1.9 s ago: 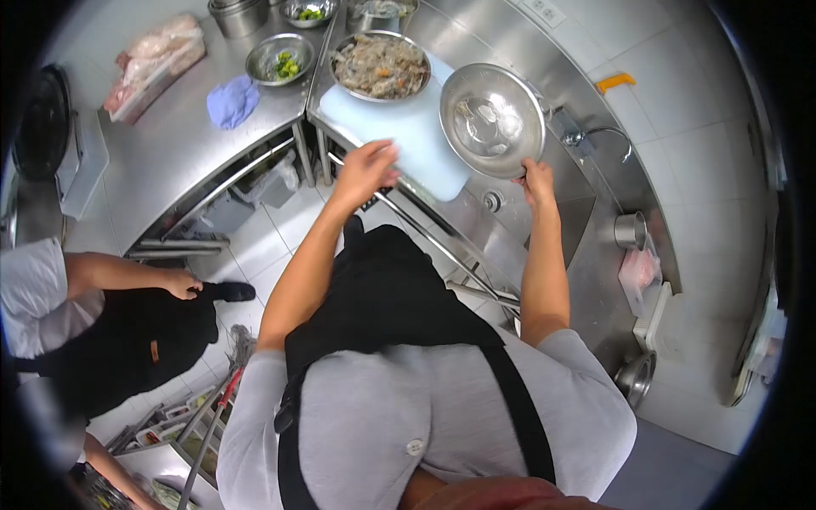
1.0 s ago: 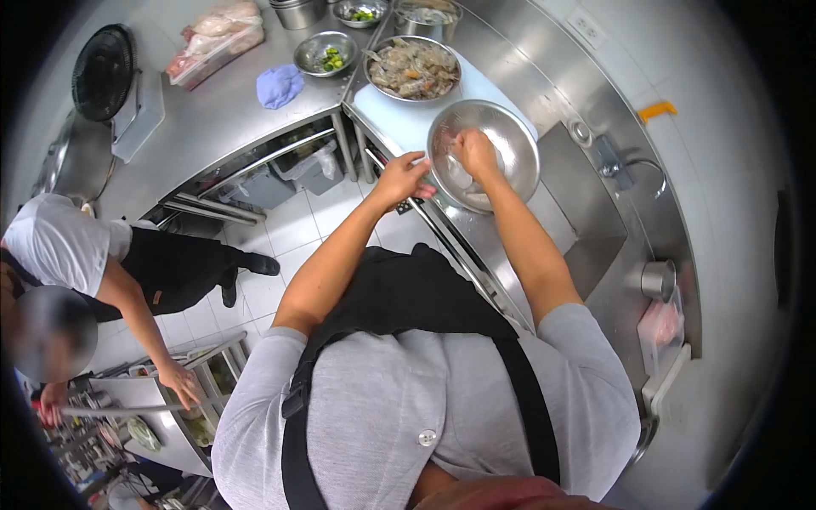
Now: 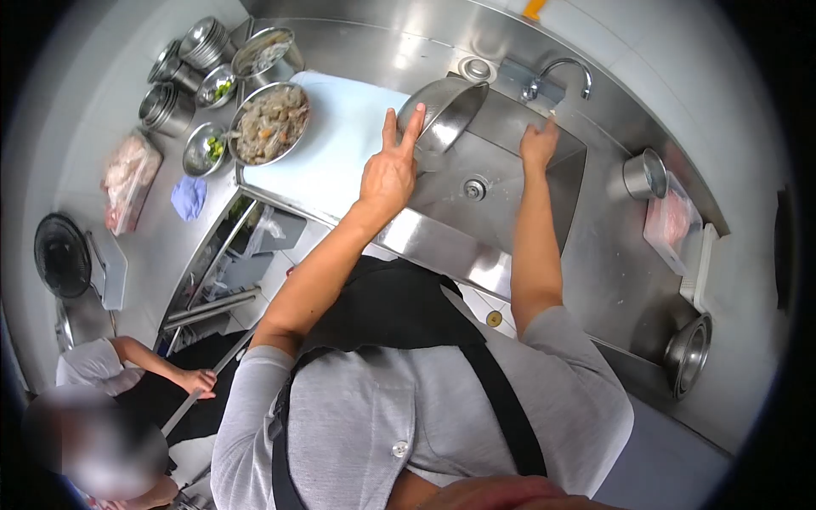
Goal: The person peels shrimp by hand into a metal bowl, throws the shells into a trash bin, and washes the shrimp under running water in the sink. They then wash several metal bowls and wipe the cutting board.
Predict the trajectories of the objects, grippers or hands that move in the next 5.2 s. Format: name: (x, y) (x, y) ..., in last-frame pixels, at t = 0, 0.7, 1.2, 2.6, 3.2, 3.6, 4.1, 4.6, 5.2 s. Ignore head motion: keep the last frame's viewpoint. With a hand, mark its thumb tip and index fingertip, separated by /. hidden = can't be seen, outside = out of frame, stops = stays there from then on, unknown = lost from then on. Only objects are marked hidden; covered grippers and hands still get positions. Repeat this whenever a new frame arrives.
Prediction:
large wide-rimmed steel bowl: (442, 117) (535, 168) (515, 169) (528, 172) (539, 171) (578, 190) (598, 209) (618, 214) (615, 207)
left hand: (405, 163)/(417, 108) (502, 156)/(497, 154) (482, 145)/(480, 141) (567, 165)/(561, 159) (506, 146)/(506, 138) (487, 227)/(468, 241) (489, 263)/(474, 269) (487, 259)/(474, 268) (516, 206)/(504, 210)
right hand: (532, 123)/(550, 116) (583, 177)/(582, 176) (571, 184)/(572, 172) (545, 165)/(545, 162) (560, 177)/(555, 182) (606, 222)/(605, 213) (629, 227)/(625, 222) (609, 254)/(612, 246) (513, 264)/(485, 263)

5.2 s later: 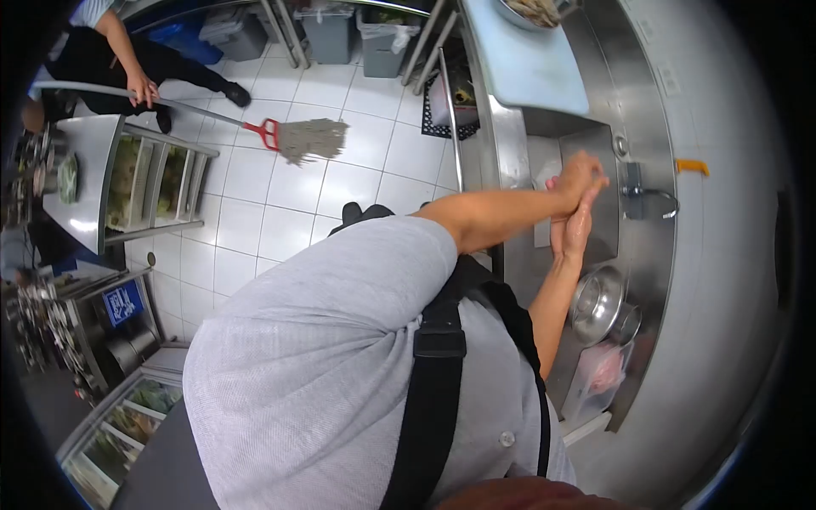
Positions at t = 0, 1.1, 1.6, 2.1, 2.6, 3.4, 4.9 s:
medium steel mixing bowl: (529, 11) (529, 11) (525, 5) (504, 28) (426, 37) (390, 48) (398, 17)
gray lined trash bin: (386, 42) (386, 42) (386, 42) (388, 30) (380, 37) (363, 27) (381, 43)
left hand: (605, 184)/(595, 180) (411, 90)/(414, 89) (386, 35)/(383, 45) (379, 24)/(382, 31) (368, 52)/(373, 61) (376, 65)/(383, 66) (370, 58)/(381, 64)
right hand: (598, 187)/(573, 174) (569, 120)/(577, 118) (535, 21)/(529, 29) (518, 48)/(517, 47) (456, 47)/(453, 43) (384, 35)/(395, 26) (410, 32)/(419, 32)

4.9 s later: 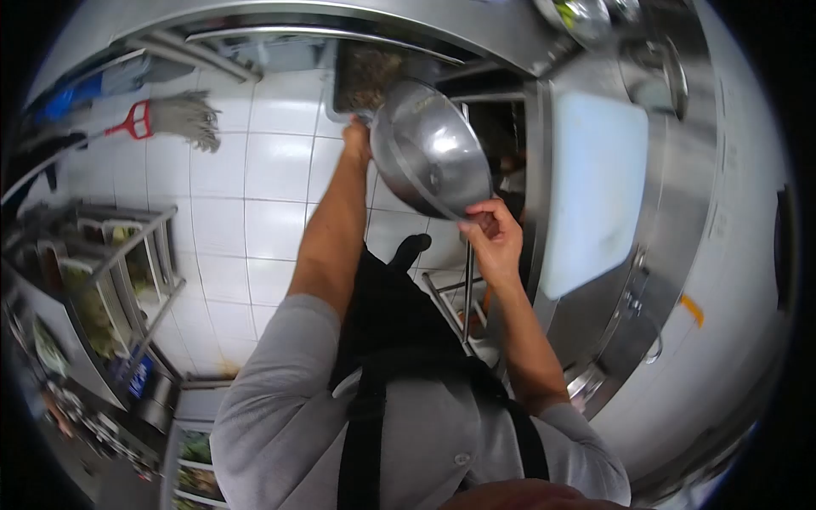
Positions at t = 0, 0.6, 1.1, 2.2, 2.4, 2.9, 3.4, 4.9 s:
large wide-rimmed steel bowl: (583, 385) (583, 385) (583, 385) (583, 385) (583, 385) (583, 385) (569, 386) (571, 357)
medium steel mixing bowl: (431, 150) (622, 338) (598, 342) (571, 315) (567, 307) (580, 305) (577, 324) (657, 206)
gray lined trash bin: (370, 80) (439, 124) stops
left hand: (355, 113)/(371, 116) (632, 323)/(625, 316) (618, 301)/(618, 289) (575, 316)/(580, 301) (583, 301)/(584, 290) (592, 319)/(591, 296) (594, 317)/(607, 308) (665, 155)/(645, 160)
right hand: (458, 220)/(470, 210) (589, 367)/(597, 371) (576, 356)/(580, 360) (575, 335)/(561, 325) (572, 329)/(567, 324) (589, 310)/(591, 306) (558, 389)/(565, 382) (578, 392)/(581, 388)

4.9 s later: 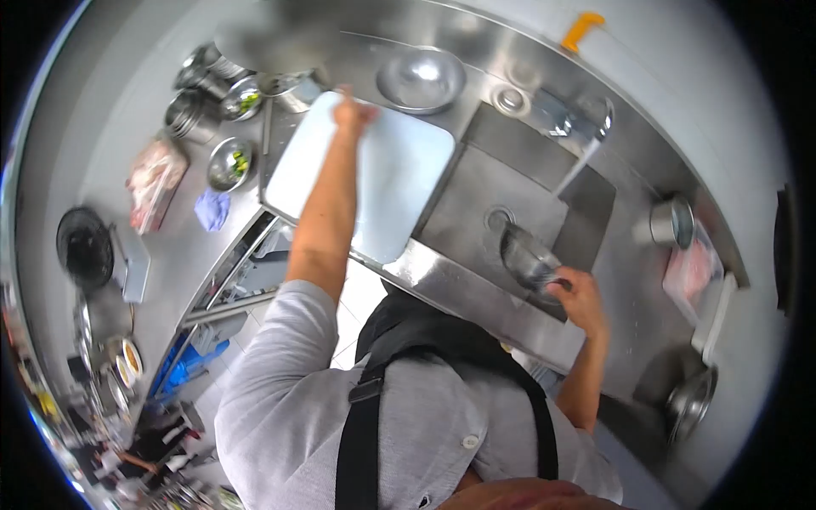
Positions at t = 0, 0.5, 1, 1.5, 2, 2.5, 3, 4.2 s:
large wide-rimmed steel bowl: (530, 259) (638, 272) stops
steel pot of peeled shrimp: (294, 87) (286, 79) (306, 72) (517, 218) (522, 226) (500, 228) stops
left hand: (344, 85)/(356, 102) (274, 92)/(272, 91) (255, 100)/(260, 101) (495, 211)/(488, 217) (505, 217)/(498, 221) (514, 214)/(505, 204) (506, 204)/(511, 208) (501, 204)/(494, 215)
right hand: (553, 285)/(558, 276) (619, 303)/(625, 293) (534, 209)/(532, 205) (548, 212)/(545, 207) (506, 235)/(514, 209) (508, 233)/(524, 206) (509, 231)/(521, 209) (502, 223)/(510, 213)

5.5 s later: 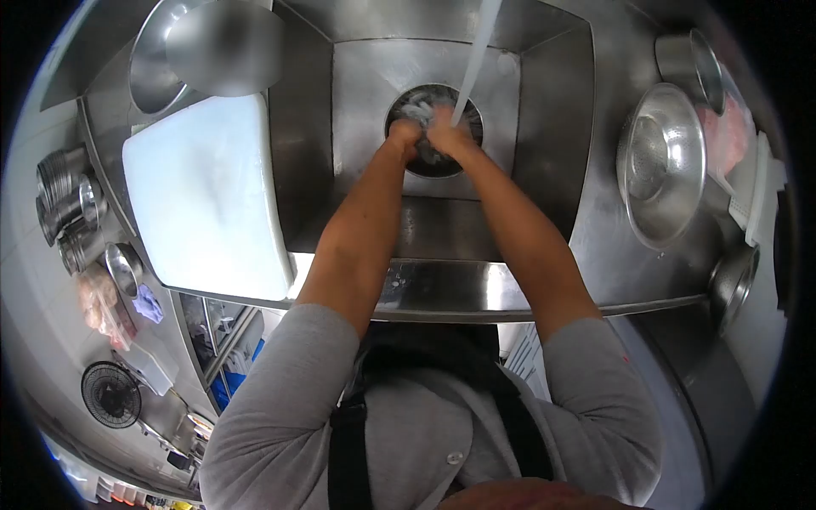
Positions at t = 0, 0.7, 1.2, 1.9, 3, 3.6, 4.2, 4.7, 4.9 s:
steel pot of peeled shrimp: (433, 130) (433, 130) (433, 130) (433, 130) (433, 130) (433, 130) (437, 125) (414, 153) (395, 166)
left hand: (415, 113)/(422, 123) (418, 137)/(412, 109) (418, 114)/(415, 121) (423, 125)/(419, 118) (450, 109)/(455, 107) (397, 151)/(396, 158) (400, 137)/(400, 144) (358, 176)/(352, 186) (332, 202)/(318, 217)
right hand: (426, 133)/(431, 107) (436, 137)/(438, 117) (431, 140)/(428, 106) (436, 138)/(435, 116) (424, 93)/(430, 89) outside (493, 147)/(487, 127) (425, 171)/(416, 130) (389, 206)/(382, 146)

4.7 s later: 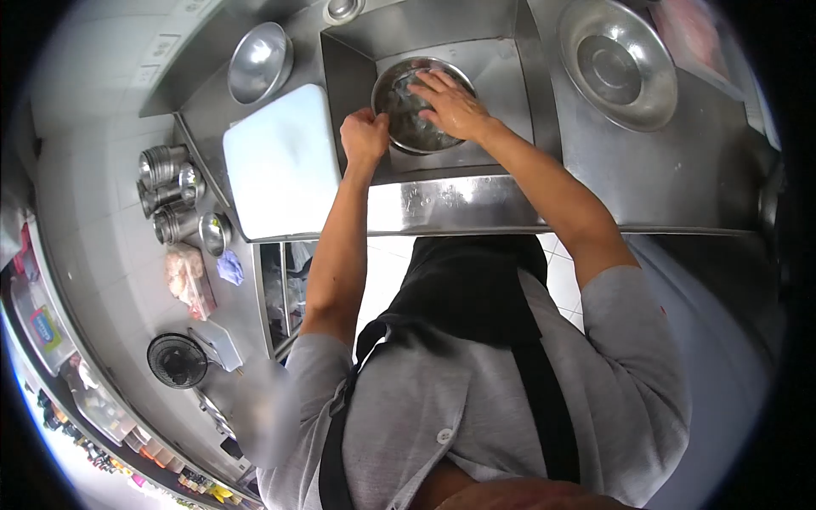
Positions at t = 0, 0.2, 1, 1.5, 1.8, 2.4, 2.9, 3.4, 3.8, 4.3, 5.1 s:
steel pot of peeled shrimp: (422, 106) (405, 109) (378, 126) (378, 126) (377, 126) (374, 130) (372, 129) (370, 127) (370, 123) (364, 119) (359, 127)
left hand: (381, 118)/(380, 127) (359, 121)/(354, 135) (340, 128)/(330, 138) (341, 127)/(329, 137) (342, 126)/(331, 137) (347, 120)/(332, 133) (349, 117)/(335, 134) (347, 112)/(331, 131) (353, 111)/(336, 127) (362, 101)/(346, 109) (378, 108)/(365, 105)
right hand: (426, 111)/(413, 86) (401, 130)/(388, 92) (377, 152)/(367, 103) (367, 158)/(359, 103) (363, 161)/(356, 102) (364, 170)/(350, 112) (359, 169)/(340, 115) (355, 170)/(331, 114) (356, 164)/(334, 113) (349, 150)/(325, 111) (354, 151)/(341, 115)

